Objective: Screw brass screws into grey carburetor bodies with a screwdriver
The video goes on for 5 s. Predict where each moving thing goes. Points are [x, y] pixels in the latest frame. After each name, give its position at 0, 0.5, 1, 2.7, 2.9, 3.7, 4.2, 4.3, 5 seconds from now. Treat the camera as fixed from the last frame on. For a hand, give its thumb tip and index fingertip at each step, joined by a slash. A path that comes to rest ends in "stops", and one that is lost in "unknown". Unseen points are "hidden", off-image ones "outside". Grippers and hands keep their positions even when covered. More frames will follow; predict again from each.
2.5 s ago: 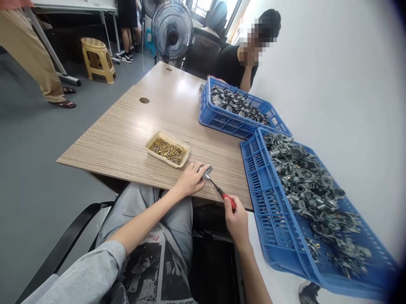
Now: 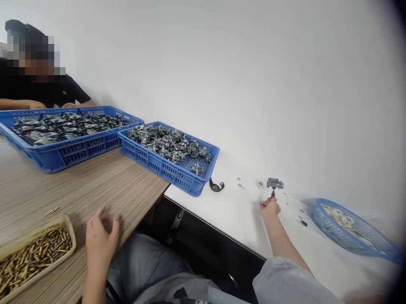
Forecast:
red-handled screwdriver: [273, 195] hidden hidden hidden hidden hidden [196, 144] [195, 141] [124, 174]
grey carburetor body: hidden hidden hidden hidden hidden hidden [193, 152] [191, 150] [124, 190]
left hand: [118, 217]/[106, 206] [118, 217]/[105, 207] [117, 217]/[106, 208] [117, 218]/[117, 215] [116, 219]/[117, 215] [115, 221]/[118, 216] [115, 221]/[118, 216] [115, 221]/[118, 216] [117, 221]/[107, 210]

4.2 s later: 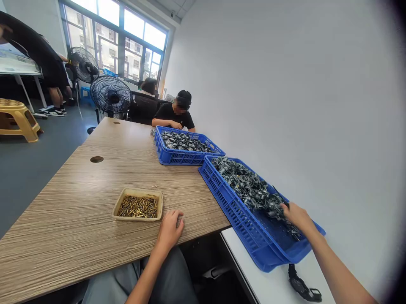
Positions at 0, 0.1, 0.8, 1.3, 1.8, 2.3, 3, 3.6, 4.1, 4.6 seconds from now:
red-handled screwdriver: [284, 201] [284, 196] [202, 188] [185, 199] [197, 204] [201, 204] stops
grey carburetor body: [275, 208] [274, 205] [196, 199] [183, 215] stops
small brass screw: [156, 185] [156, 185] [156, 185] hidden hidden hidden [159, 180] [174, 181] [188, 205] [187, 205]
left hand: [182, 219]/[184, 217] [181, 219]/[184, 217] [183, 220]/[182, 206] [186, 225]/[182, 204] [186, 224]/[183, 204] [182, 200]/[183, 191] [156, 184]/[157, 183] [175, 184]/[175, 184] [187, 207]/[188, 205] [185, 208]/[187, 205]
right hand: [281, 204]/[284, 209] [280, 199]/[284, 204] [199, 190]/[203, 195] [181, 203]/[186, 209] [194, 205]/[194, 211] [199, 205]/[196, 211] [201, 202]/[201, 210] stops

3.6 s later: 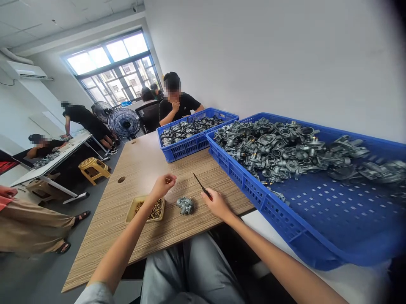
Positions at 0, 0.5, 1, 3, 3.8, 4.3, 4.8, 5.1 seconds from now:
red-handled screwdriver: [205, 191] [204, 190] [203, 190] [209, 201] [212, 208] [207, 212] [206, 211] [206, 215]
small brass screw: [171, 179] [182, 200] [183, 201] hidden hidden hidden hidden hidden
left hand: [174, 182]/[176, 181] [184, 203]/[186, 200] [183, 203]/[185, 200] [187, 209]/[180, 198] [185, 212]/[181, 199] stops
right hand: [202, 192]/[205, 199] [201, 193]/[206, 200] [201, 194]/[205, 201] [207, 213]/[207, 202] [214, 214]/[216, 208] [215, 215]/[208, 210] [214, 215]/[207, 210] [213, 217]/[206, 213]

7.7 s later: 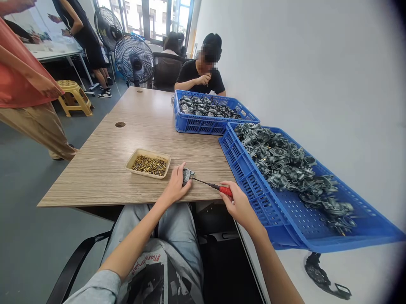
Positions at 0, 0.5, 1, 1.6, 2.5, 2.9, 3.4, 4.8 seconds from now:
left hand: [190, 180]/[187, 163] [189, 182]/[186, 171] [187, 183]/[189, 172] stops
right hand: [222, 192]/[220, 184] [221, 191]/[221, 189] [220, 193]/[221, 189] [221, 193]/[221, 191] [222, 189]/[224, 195] [222, 190]/[223, 194] stops

